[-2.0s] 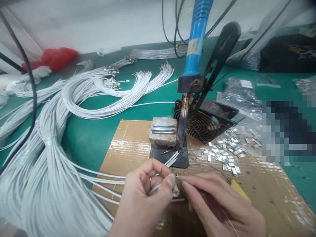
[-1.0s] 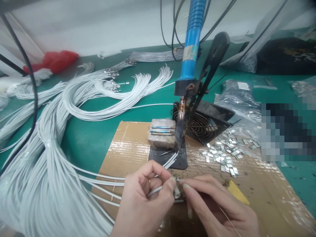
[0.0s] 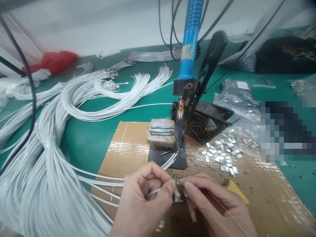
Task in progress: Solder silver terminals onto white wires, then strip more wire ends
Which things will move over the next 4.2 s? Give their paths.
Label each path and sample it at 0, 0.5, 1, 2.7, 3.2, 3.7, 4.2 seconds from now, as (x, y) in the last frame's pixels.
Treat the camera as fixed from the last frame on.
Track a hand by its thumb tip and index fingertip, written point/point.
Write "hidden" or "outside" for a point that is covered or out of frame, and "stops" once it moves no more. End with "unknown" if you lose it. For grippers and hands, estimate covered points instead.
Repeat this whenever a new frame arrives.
thin solder wire: (226, 211) (231, 209) (226, 208) hidden hidden hidden (211, 182)
white wire with stripped end: (154, 192) (156, 193) (158, 190) (157, 170) (157, 165) (156, 160) (156, 160)
small silver terminal: (178, 182) (182, 185) (182, 184) (178, 158) (177, 154) (177, 151) (177, 152)
left hand: (180, 181)/(169, 189) (184, 185)/(174, 193) (184, 182)/(176, 192) (174, 162)/(174, 169) (175, 157)/(174, 162) (176, 153)/(174, 157) (176, 153)/(172, 158)
right hand: (184, 185)/(183, 193) (185, 178)/(184, 181) (182, 177)/(181, 182) unknown

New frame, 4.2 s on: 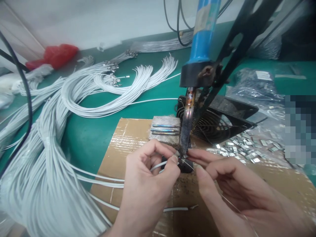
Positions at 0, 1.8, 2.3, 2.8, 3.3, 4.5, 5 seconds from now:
thin solder wire: (226, 199) (228, 205) (228, 205) (228, 206) (227, 205) (244, 186) outside
white wire with stripped end: (157, 166) (158, 167) (158, 168) (158, 168) (158, 169) (160, 183) (161, 223)
small silver terminal: (183, 157) (183, 159) (184, 159) (184, 159) (184, 160) (189, 172) (189, 201)
left hand: (181, 158)/(176, 164) (181, 158)/(177, 163) (180, 159)/(177, 166) (181, 159)/(179, 166) (177, 161)/(176, 167) (181, 175)/(179, 183) (186, 209)/(181, 217)

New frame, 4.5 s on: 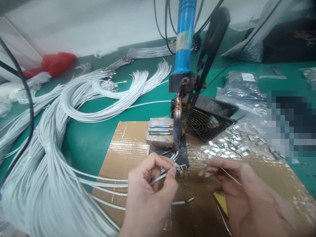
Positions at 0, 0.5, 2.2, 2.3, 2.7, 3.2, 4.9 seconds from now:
thin solder wire: (230, 176) (235, 231) outside outside outside hidden outside
white wire with stripped end: (157, 179) (159, 213) hidden hidden hidden hidden hidden
small silver terminal: (183, 167) (184, 193) hidden hidden hidden hidden hidden
white wire with stripped end: hidden hidden hidden outside (162, 208) (160, 215) outside
small silver terminal: hidden hidden hidden (240, 168) (239, 173) (223, 187) (192, 236)
left hand: (176, 171)/(175, 178) (181, 200)/(177, 207) unknown
right hand: (236, 164)/(209, 167) (188, 185)/(190, 205) (251, 172)/(247, 167) (247, 172)/(244, 167) (245, 177)/(247, 181) (222, 192)/(223, 189) outside

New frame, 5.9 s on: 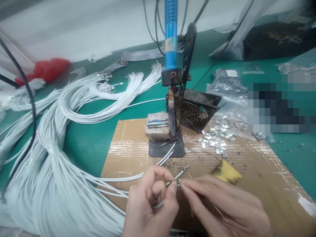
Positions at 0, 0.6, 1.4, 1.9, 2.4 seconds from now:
thin solder wire: (237, 202) (236, 192) (225, 199) (228, 197) (231, 195)
white wire with stripped end: (159, 205) (157, 192) (156, 189) (157, 192) (155, 190)
small silver terminal: (179, 184) (178, 179) (179, 176) (179, 179) (175, 176)
left hand: (178, 182)/(173, 191) (181, 176)/(171, 186) (180, 174)/(172, 182) (185, 178)/(172, 183) (180, 174)/(170, 181)

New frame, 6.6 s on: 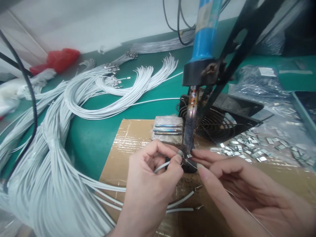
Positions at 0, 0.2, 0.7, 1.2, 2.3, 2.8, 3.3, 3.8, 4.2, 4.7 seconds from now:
thin solder wire: (235, 197) (236, 198) (235, 198) (232, 197) (235, 202) (234, 202) (233, 202) (233, 201) (235, 203) (234, 205)
right hand: (199, 169)/(207, 182) (198, 169)/(206, 181) (197, 167)/(205, 181) (199, 169)/(207, 183) (197, 168)/(205, 180) (196, 166)/(203, 182) (196, 165)/(202, 180) (199, 173)/(203, 178) (199, 164)/(196, 167) (194, 165)/(192, 169)

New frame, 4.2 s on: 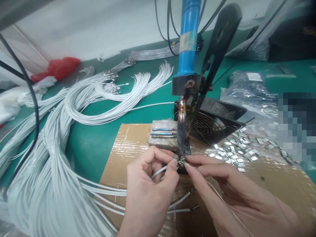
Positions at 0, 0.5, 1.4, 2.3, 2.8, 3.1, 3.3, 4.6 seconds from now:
thin solder wire: (221, 198) (221, 200) (266, 234) outside outside (296, 228) outside outside
white wire with stripped end: (158, 172) (159, 172) (161, 195) outside outside outside (168, 223) (181, 227)
small silver terminal: (182, 161) (182, 162) (190, 183) (196, 227) (196, 222) outside (199, 208) (202, 214)
white wire with stripped end: hidden hidden hidden hidden hidden (174, 207) (172, 209) (173, 224)
left hand: (176, 159)/(176, 167) (178, 161)/(176, 168) (180, 179)/(179, 189) outside outside (179, 232)/outside (163, 208)/(169, 211) (184, 213)/(181, 223)
right hand: (190, 164)/(188, 168) (186, 165)/(186, 170) (219, 176)/(205, 185) (195, 218)/(202, 235) (194, 209)/(205, 236) (312, 206)/(243, 197) outside/(275, 204) (257, 192)/(257, 186)

